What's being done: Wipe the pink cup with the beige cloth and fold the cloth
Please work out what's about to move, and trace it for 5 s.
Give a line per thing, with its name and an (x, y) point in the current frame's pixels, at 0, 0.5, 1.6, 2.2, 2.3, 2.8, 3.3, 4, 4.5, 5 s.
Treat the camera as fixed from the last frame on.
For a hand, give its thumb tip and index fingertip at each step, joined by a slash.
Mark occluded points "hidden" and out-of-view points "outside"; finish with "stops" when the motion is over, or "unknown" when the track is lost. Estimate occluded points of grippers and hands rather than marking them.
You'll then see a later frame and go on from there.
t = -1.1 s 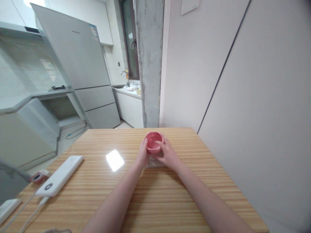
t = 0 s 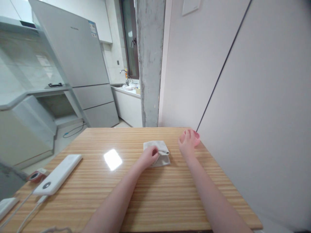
beige cloth: (158, 153) (153, 146) (157, 145) (157, 145) (157, 145) (155, 148) (152, 148) (203, 164) stops
left hand: (158, 153)/(157, 155) (133, 136)/(133, 137) unknown
right hand: (179, 138)/(184, 131) (171, 142)/(170, 136) (175, 144)/(175, 138) (174, 146)/(174, 143) (174, 146)/(174, 143) (161, 150)/(158, 149) (159, 148)/(157, 144) (206, 168)/(206, 163) (154, 146)/(153, 143) (154, 148)/(152, 149)

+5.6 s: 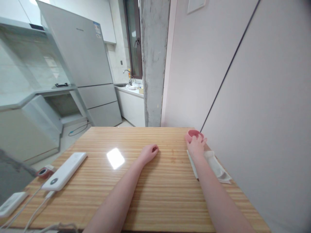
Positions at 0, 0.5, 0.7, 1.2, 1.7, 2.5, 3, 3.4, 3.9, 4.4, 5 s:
pink cup: (195, 137) (159, 140) (157, 139) (105, 137) (106, 139) (105, 141) (105, 141) (105, 141) (105, 141) (105, 140) (153, 140)
beige cloth: (211, 167) (211, 167) (211, 167) (210, 165) (186, 170) (95, 172) (88, 172) stops
left hand: (158, 150)/(158, 152) (159, 149)/(160, 138) (158, 148)/(158, 146) (111, 142)/(107, 140) (113, 142)/(107, 139) (86, 170)/(88, 157) (152, 149)/(151, 150) (158, 151)/(161, 149) (158, 151)/(162, 149) (115, 139)/(110, 137) (156, 147)/(155, 147)
right hand: (189, 141)/(192, 137) (161, 148)/(160, 145) (161, 148)/(159, 142) (187, 155)/(185, 153) (174, 154)/(174, 156) (156, 149)/(157, 151) (160, 143)/(157, 144) (156, 149)/(153, 146) (157, 149)/(154, 146) (157, 146)/(156, 148) (160, 148)/(159, 136)

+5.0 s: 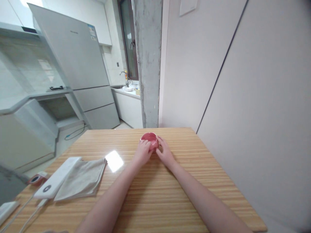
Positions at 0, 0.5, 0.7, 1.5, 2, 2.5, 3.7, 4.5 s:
beige cloth: (83, 178) (83, 178) (83, 178) (121, 173) (152, 152) (151, 145) (158, 148) (153, 151)
left hand: (153, 148)/(152, 149) (150, 151)/(152, 146) (96, 154)/(102, 146) (110, 166)/(114, 159) (145, 138)/(144, 138) (146, 145)/(147, 144) unknown
right hand: (157, 149)/(155, 138) (154, 153)/(152, 147) (154, 152)/(153, 147) (153, 150)/(153, 142) (157, 150)/(153, 146) (151, 155)/(148, 145) (152, 152)/(148, 149) (151, 154)/(148, 152)

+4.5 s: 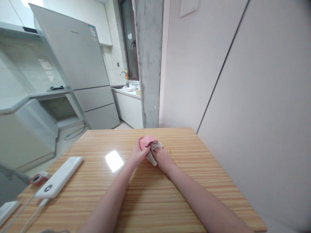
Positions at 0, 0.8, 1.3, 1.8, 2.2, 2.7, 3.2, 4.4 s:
pink cup: (148, 143) (149, 140) (150, 142) (148, 142) (148, 144) (153, 150) (152, 150) (147, 144)
beige cloth: (154, 151) (155, 147) (156, 149) (155, 148) (158, 143) (163, 145) (160, 144) (156, 146)
left hand: (150, 146)/(144, 137) (151, 145)/(144, 138) (152, 146)/(142, 136) (151, 144)/(146, 141) (146, 142)/(144, 139) (151, 144)/(152, 141) (148, 142)/(151, 140) (143, 138)/(150, 137)
right hand: (152, 154)/(148, 152) (152, 153)/(147, 148) (151, 153)/(147, 150) (153, 153)/(148, 149) (158, 150)/(154, 146) (161, 150)/(163, 145) (158, 149)/(158, 149) (156, 152)/(155, 151)

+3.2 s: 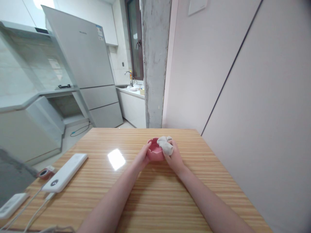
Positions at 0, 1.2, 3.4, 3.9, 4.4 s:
pink cup: (156, 150) (151, 144) (157, 152) (153, 145) (156, 145)
left hand: (152, 142)/(155, 140) (147, 138)/(154, 137) (153, 143)/(156, 141) unknown
right hand: (162, 149)/(162, 150) (159, 152)/(159, 151) (165, 150)/(164, 145) (163, 145)/(158, 153) (166, 144)/(158, 147)

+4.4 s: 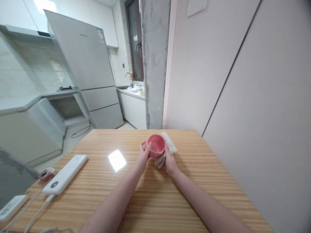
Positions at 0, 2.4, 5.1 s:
beige cloth: (167, 147) hidden (162, 158)

